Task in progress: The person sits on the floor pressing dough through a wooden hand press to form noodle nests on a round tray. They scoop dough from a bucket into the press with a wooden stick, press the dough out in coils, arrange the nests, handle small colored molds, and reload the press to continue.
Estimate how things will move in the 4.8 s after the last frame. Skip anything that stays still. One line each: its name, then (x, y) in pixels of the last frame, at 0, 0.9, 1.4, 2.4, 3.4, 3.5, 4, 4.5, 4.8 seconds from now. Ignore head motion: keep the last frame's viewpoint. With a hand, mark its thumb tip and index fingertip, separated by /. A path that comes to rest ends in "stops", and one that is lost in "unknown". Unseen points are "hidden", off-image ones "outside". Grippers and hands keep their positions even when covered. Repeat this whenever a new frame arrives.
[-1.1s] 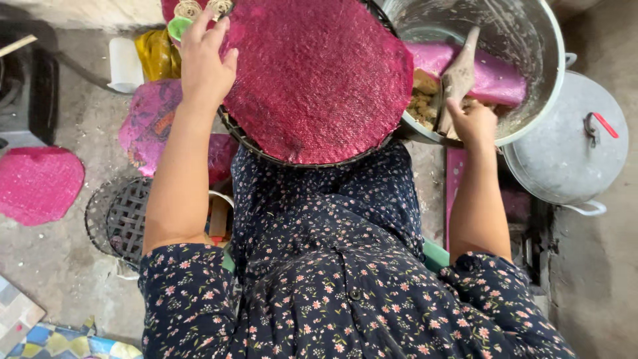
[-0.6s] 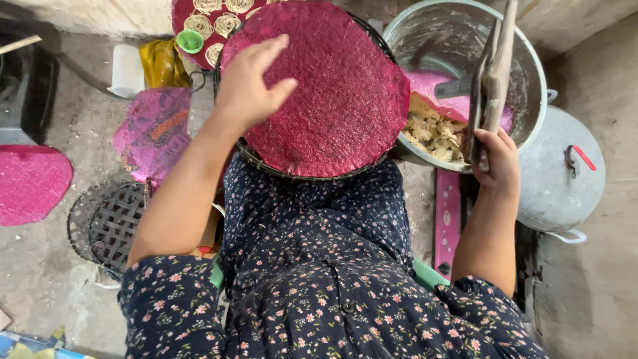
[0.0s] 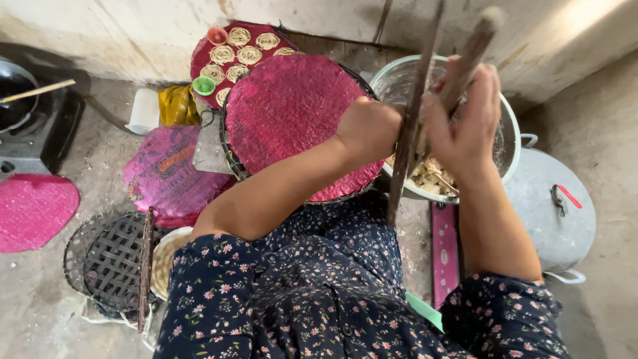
wooden press half with dough barrel: (414, 115) (325, 103) (327, 92) (339, 108) (411, 138) (411, 142) (408, 146) (402, 135) (415, 139)
wooden press half with white plunger: (454, 85) (444, 119) (412, 131) (401, 140) (421, 174) (423, 176) (417, 177) (410, 176) (394, 170)
long wooden stick: hidden hidden (470, 194) (434, 187) (547, 144) (540, 129) (550, 107) (559, 106) (539, 111)
lump of pale dough: hidden hidden hidden (393, 177) (459, 134) (455, 129) (441, 124) (418, 121) (425, 130)
left hand: (395, 127)/(388, 122) (377, 126)/(376, 96) (366, 116)/(365, 92) (365, 140)/(374, 112) (409, 142)/(410, 127) (410, 141)/(413, 128) (406, 141)/(405, 130) (399, 137)/(397, 129) (406, 134)/(405, 126)
right hand: (428, 106)/(441, 82) (478, 160)/(483, 146) (464, 193)/(459, 192) (421, 187)/(416, 180) (547, 152)/(535, 134) (539, 142)/(531, 122) (512, 122)/(506, 104) (556, 117)/(580, 109) (503, 114)/(513, 109)

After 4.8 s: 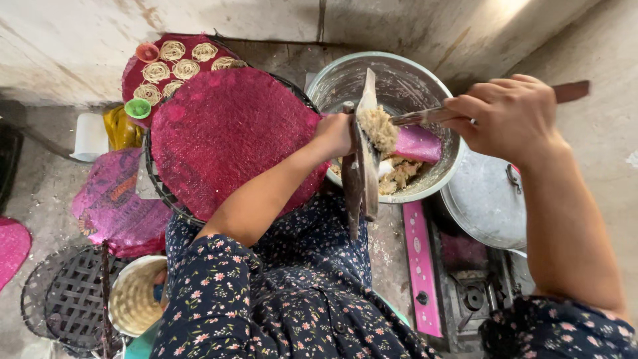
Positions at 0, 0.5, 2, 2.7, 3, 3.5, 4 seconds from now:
wooden press half with dough barrel: (369, 140) (351, 129) (361, 146) (365, 137) (345, 126) (361, 140) (354, 127)
wooden press half with white plunger: (352, 175) (362, 174) (369, 185) (353, 172) (357, 173) (368, 176) (365, 168)
long wooden stick: (478, 107) (481, 120) (451, 134) (461, 111) (488, 115) (456, 118) (474, 128)
lump of pale dough: (378, 130) (363, 113) (371, 136) (371, 118) (350, 111) (366, 125) (358, 111)
left hand: (358, 137)/(357, 127) (347, 129)/(343, 122) (353, 147)/(352, 140) (355, 135)/(352, 128) (342, 131)/(341, 123) (352, 141)/(350, 133) (346, 128)/(343, 121)
right hand: (444, 112)/(452, 107) (492, 124)/(508, 108) (410, 137)/(414, 139) (419, 130)/(430, 117) (456, 118)/(472, 107) (409, 130)/(423, 122) (459, 134)/(470, 116)

